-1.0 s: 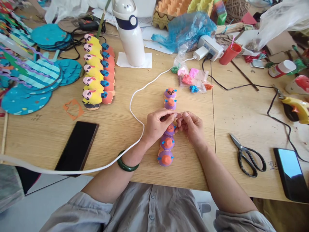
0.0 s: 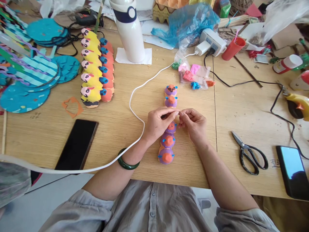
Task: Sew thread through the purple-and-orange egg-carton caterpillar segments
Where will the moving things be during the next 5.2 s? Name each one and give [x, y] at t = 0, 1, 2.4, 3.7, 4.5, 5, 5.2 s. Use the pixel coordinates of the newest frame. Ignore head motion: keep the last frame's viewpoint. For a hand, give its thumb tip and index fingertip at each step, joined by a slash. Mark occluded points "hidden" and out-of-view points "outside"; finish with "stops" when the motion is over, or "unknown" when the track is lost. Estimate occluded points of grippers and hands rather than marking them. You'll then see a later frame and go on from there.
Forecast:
thin black clay strand: [180, 111] [180, 112] [179, 112] [177, 100] [175, 99] stops
left hand: [178, 112]/[181, 113] [177, 113]/[181, 111] [177, 112]/[178, 112] [157, 93]/[163, 98] [158, 93]/[163, 100] stops
right hand: [179, 112]/[180, 115] [181, 110]/[182, 115] [180, 110]/[181, 114] [177, 98]/[180, 102] [172, 98]/[178, 101] [171, 98]/[178, 101] [176, 96]/[178, 99]

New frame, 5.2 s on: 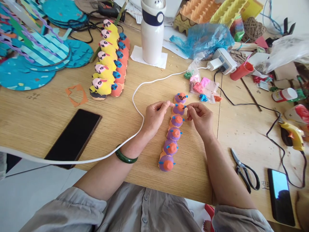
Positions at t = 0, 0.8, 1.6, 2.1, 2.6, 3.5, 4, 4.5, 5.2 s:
small lump of black clay: hidden [173, 110] [192, 126] [191, 125] [191, 125] [191, 124] [188, 120] hidden hidden
left hand: [170, 100]/[173, 108] [174, 95]/[186, 101] [193, 130]/[200, 113] [192, 128]/[198, 121] [191, 127]/[195, 122] [192, 125]/[193, 123] [191, 122]/[190, 120] [184, 111]/[183, 110] [183, 117]/[184, 120]
right hand: [186, 105]/[187, 109] [193, 124]/[189, 119] [193, 129]/[194, 129] [194, 127]/[192, 128] [192, 128]/[191, 127] [192, 128]/[193, 125] [197, 126]/[195, 127] [200, 123]/[196, 122] [199, 122]/[193, 125]

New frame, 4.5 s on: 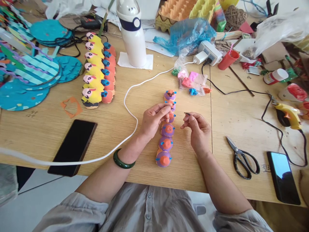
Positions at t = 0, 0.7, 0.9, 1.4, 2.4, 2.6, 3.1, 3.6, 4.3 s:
left hand: [171, 107]/[172, 106] [171, 112]/[173, 115] [179, 118]/[184, 114] [180, 120]/[180, 119] [177, 114]/[174, 117] [179, 117]/[179, 118] [178, 117]/[181, 116] [178, 119]/[183, 117] [164, 105]/[170, 103]
right hand: [189, 115]/[186, 116] [188, 115]/[183, 119] [184, 118]/[179, 122] [183, 119]/[176, 126] [185, 116]/[178, 121] [184, 117]/[177, 122] [186, 117]/[179, 120] [185, 117]/[179, 123] [186, 116]/[185, 120]

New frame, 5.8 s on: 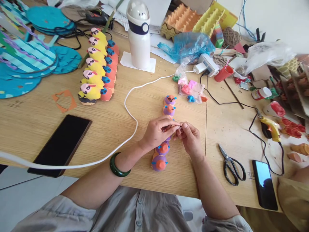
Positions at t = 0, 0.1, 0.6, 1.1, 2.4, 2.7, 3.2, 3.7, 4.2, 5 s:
left hand: [178, 126]/[180, 126] [178, 126]/[181, 126] [179, 126]/[179, 127] [175, 121]/[180, 119] [177, 123]/[178, 124] [177, 123]/[177, 125] [175, 121]/[179, 120] stops

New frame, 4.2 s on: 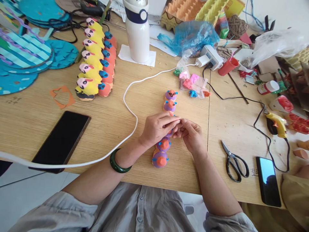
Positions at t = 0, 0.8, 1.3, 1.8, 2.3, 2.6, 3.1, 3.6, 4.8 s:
left hand: [179, 121]/[181, 118] [179, 120]/[182, 117] [179, 122]/[183, 118] [179, 119]/[181, 118] [179, 122]/[182, 118] [174, 115]/[179, 113] [170, 110]/[174, 108] [169, 110]/[173, 108] [167, 110]/[170, 110]
right hand: [182, 118]/[177, 127] [185, 118]/[181, 125] [182, 119]/[180, 124] [184, 117]/[178, 124] [182, 119]/[179, 125] [186, 117]/[180, 123] [188, 116]/[183, 124] [186, 116]/[184, 126] [187, 116]/[184, 116]

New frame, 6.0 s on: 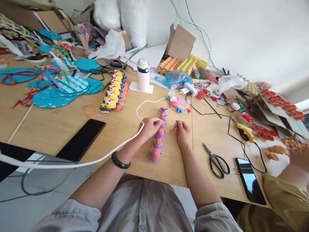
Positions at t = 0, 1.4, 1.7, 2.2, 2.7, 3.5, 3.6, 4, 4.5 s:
right hand: [177, 120]/[175, 122] [172, 119]/[170, 123] [173, 120]/[173, 121] [173, 120]/[171, 125] [173, 120]/[172, 128] [172, 122]/[173, 132] [172, 123]/[172, 132] [171, 123]/[168, 131] [171, 123]/[170, 126]

